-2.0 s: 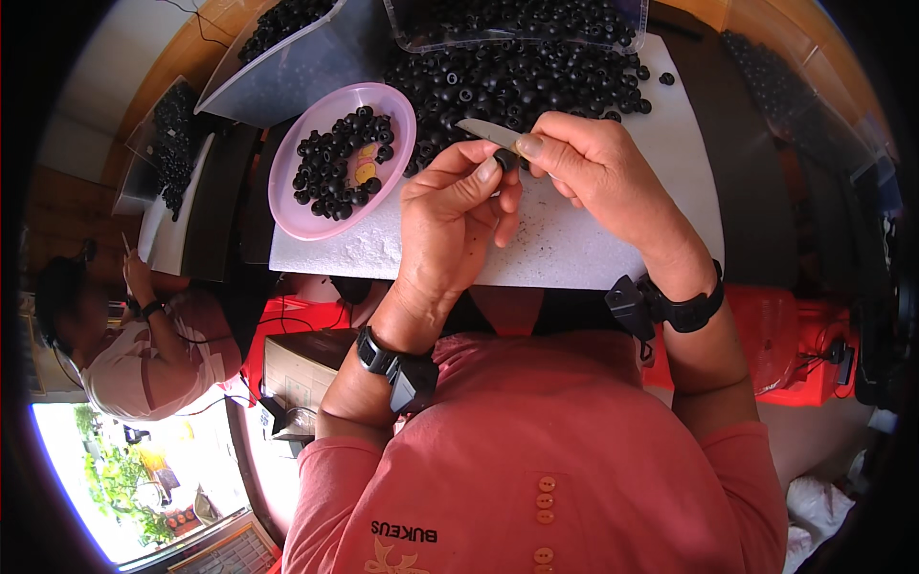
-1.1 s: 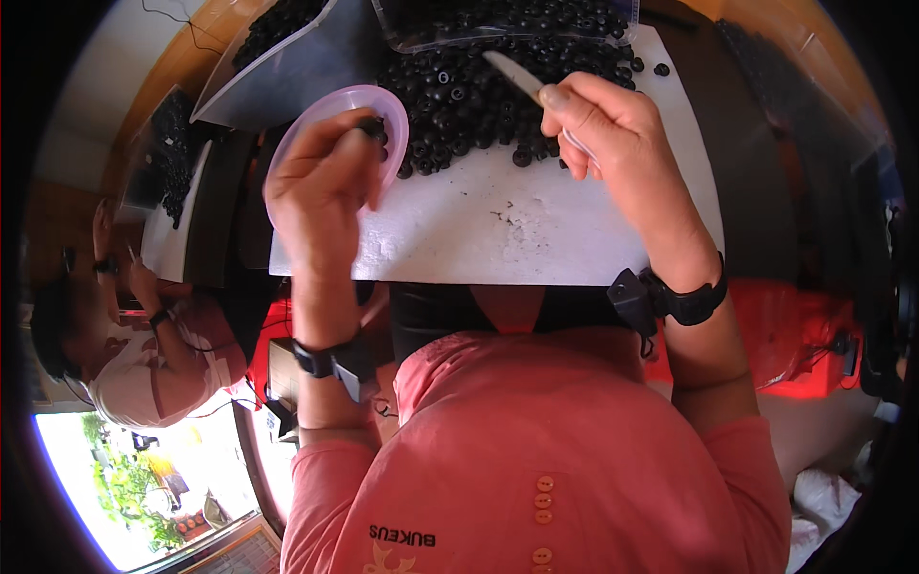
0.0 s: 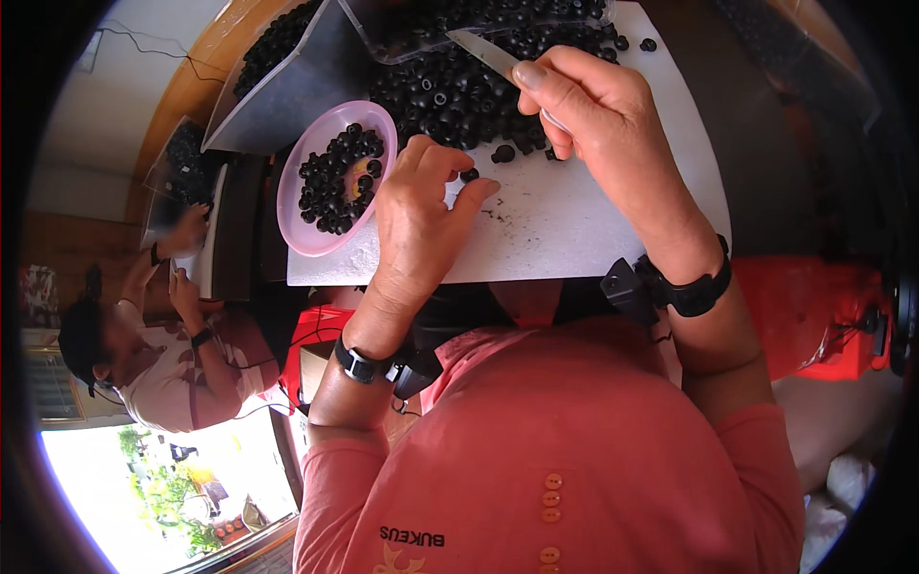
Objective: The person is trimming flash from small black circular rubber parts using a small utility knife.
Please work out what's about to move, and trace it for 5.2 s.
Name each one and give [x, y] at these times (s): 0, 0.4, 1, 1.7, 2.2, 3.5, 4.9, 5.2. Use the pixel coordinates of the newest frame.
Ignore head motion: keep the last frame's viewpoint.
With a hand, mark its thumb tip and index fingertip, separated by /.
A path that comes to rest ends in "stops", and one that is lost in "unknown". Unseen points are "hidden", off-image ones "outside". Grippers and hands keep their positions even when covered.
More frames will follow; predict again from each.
small utility knife: [504, 63] [498, 76] [487, 112] [484, 125] [482, 137] [482, 141] [517, 61] [494, 109]
small black rubber ring: [470, 175] [464, 174] [489, 150] [481, 151] [485, 155] [482, 159] hidden hidden
left hand: [483, 188]/[466, 169] [466, 188]/[455, 178] [468, 144]/[487, 136] [467, 149]/[488, 141] [469, 150]/[486, 150] [461, 153]/[483, 150] [496, 148]/[496, 127] [466, 138]/[482, 131]
right hand: [522, 74]/[529, 112] [516, 84]/[525, 121] [498, 128]/[523, 143] [499, 128]/[526, 153] [500, 136]/[522, 156] [501, 142]/[523, 159] [532, 71]/[540, 110] [502, 120]/[526, 140]

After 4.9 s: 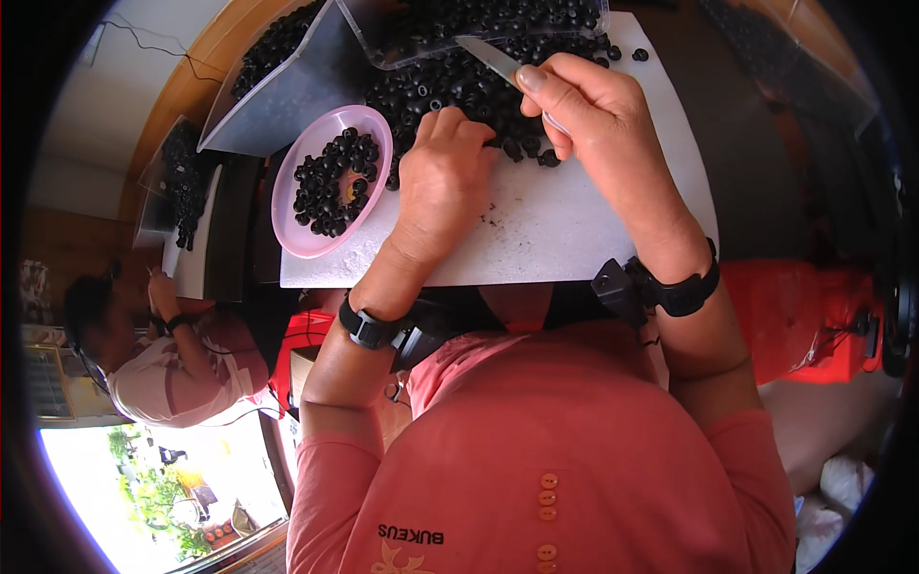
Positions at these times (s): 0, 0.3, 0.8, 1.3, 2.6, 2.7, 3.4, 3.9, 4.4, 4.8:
small utility knife: [508, 67] [485, 113] [482, 123] [478, 138] [478, 132] [476, 133] [511, 64] [509, 71] [486, 115] [482, 134]
small black rubber ring: [491, 142] [474, 147] [473, 151] [479, 157] [490, 167] [486, 168] hidden hidden hidden hidden
small black rubber ring: [513, 149] [513, 149] [513, 149] [513, 149] [513, 149] [513, 149] [513, 149] [489, 155] [483, 154] [481, 155]
left hand: [487, 152]/[487, 132] [458, 141]/[474, 135] [458, 149]/[478, 139] [463, 152]/[479, 151] [478, 166]/[483, 150] [473, 165]/[481, 148] [461, 165]/[446, 154] [480, 164]/[478, 148] [472, 151]/[490, 140] [468, 151]/[485, 147]
right hand: [522, 77]/[530, 115] [493, 124]/[516, 144] [496, 129]/[522, 151] [495, 137]/[518, 155] [480, 150]/[516, 162] [478, 152]/[512, 169] [508, 86]/[533, 115] [507, 92]/[532, 118] [500, 119]/[523, 144] [502, 133]/[523, 154]

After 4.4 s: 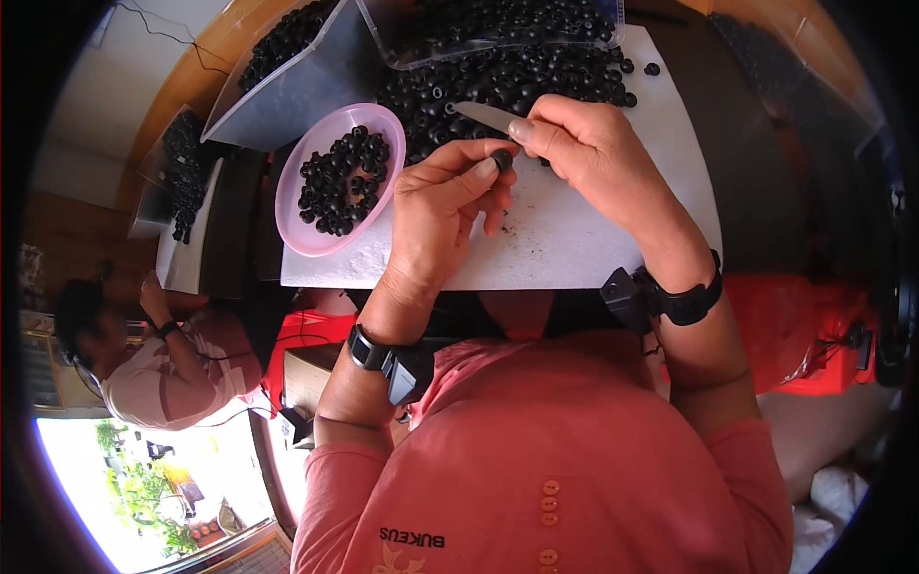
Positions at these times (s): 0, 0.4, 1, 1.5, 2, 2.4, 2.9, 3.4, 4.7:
small utility knife: [504, 122] [499, 140] [496, 148] [494, 152] [492, 157] [501, 121] [498, 121] [497, 138] [500, 120]
small black rubber ring: [500, 161] [496, 162] [494, 169] [489, 171] [488, 175] [472, 159] [502, 164] [489, 158] [400, 139]
left hand: [488, 157]/[506, 147] [484, 157]/[501, 154] [482, 164]/[497, 162] [476, 163]/[497, 162] [473, 166]/[495, 167] [458, 152]/[489, 148] [491, 162]/[502, 146] [474, 153]/[493, 152] [393, 148]/[405, 130]
right hand: [519, 126]/[539, 153] [519, 141]/[537, 163] [517, 146]/[534, 164] [518, 150]/[534, 170] [510, 158]/[529, 172] [513, 128]/[533, 150] [498, 143]/[526, 159] [512, 134]/[539, 166] [520, 122]/[543, 157]

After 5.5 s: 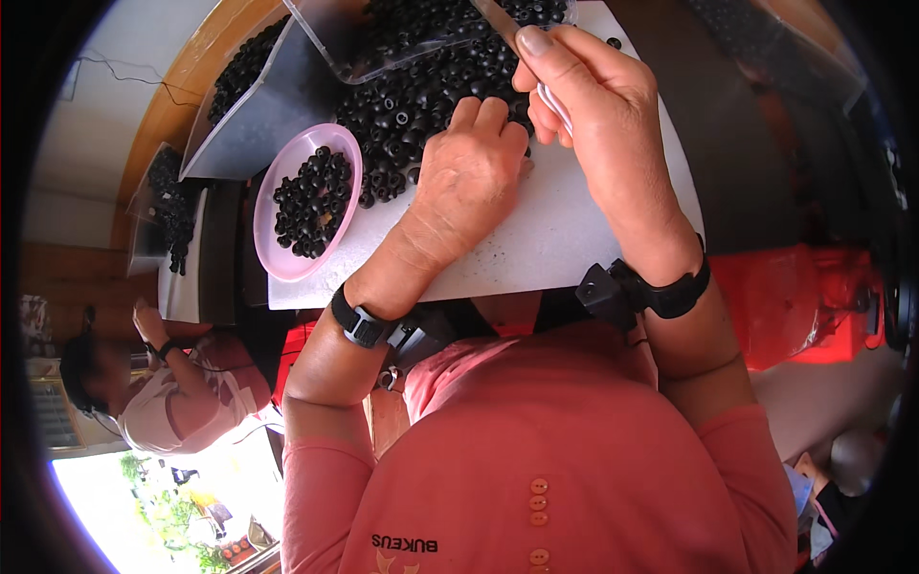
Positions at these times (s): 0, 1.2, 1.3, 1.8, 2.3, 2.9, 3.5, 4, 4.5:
small utility knife: [511, 32] [448, 152] [448, 153] [444, 160] [445, 146] [465, 84] [494, 33] [491, 34] [451, 114]
small black rubber ring: hidden [450, 170] [449, 172] [449, 177] [431, 162] [354, 170] hidden hidden hidden
small black rubber ring: hidden hidden hidden hidden hidden hidden [500, 146] [496, 140] [455, 151]
left hand: [513, 162]/[525, 133] [432, 166]/[452, 166] [431, 167]/[450, 166] [428, 172]/[452, 169] [410, 162]/[438, 156] [353, 186]/[351, 167] [500, 169]/[483, 154] [488, 150]/[484, 141] [436, 151]/[454, 138]
right hand: [525, 34]/[524, 85] [465, 148]/[494, 168] [463, 148]/[494, 169] [460, 158]/[493, 173] [458, 152]/[487, 176] [476, 96]/[498, 129] [503, 50]/[515, 93] [503, 53]/[512, 92] [455, 134]/[484, 147]

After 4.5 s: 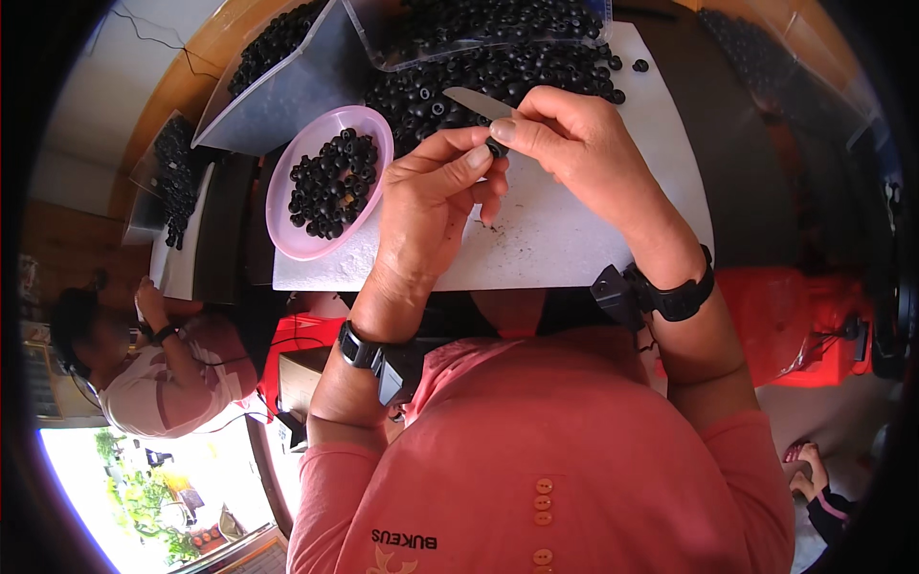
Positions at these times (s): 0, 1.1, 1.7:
small utility knife: [497, 110] [482, 146] [463, 194]
small black rubber ring: [497, 146] [480, 164] [457, 152]
left hand: [478, 144]/[494, 135] [462, 158]/[482, 159] [445, 153]/[470, 148]
right hand: [500, 130]/[523, 147] [501, 147]/[523, 166] [487, 181]/[498, 187]

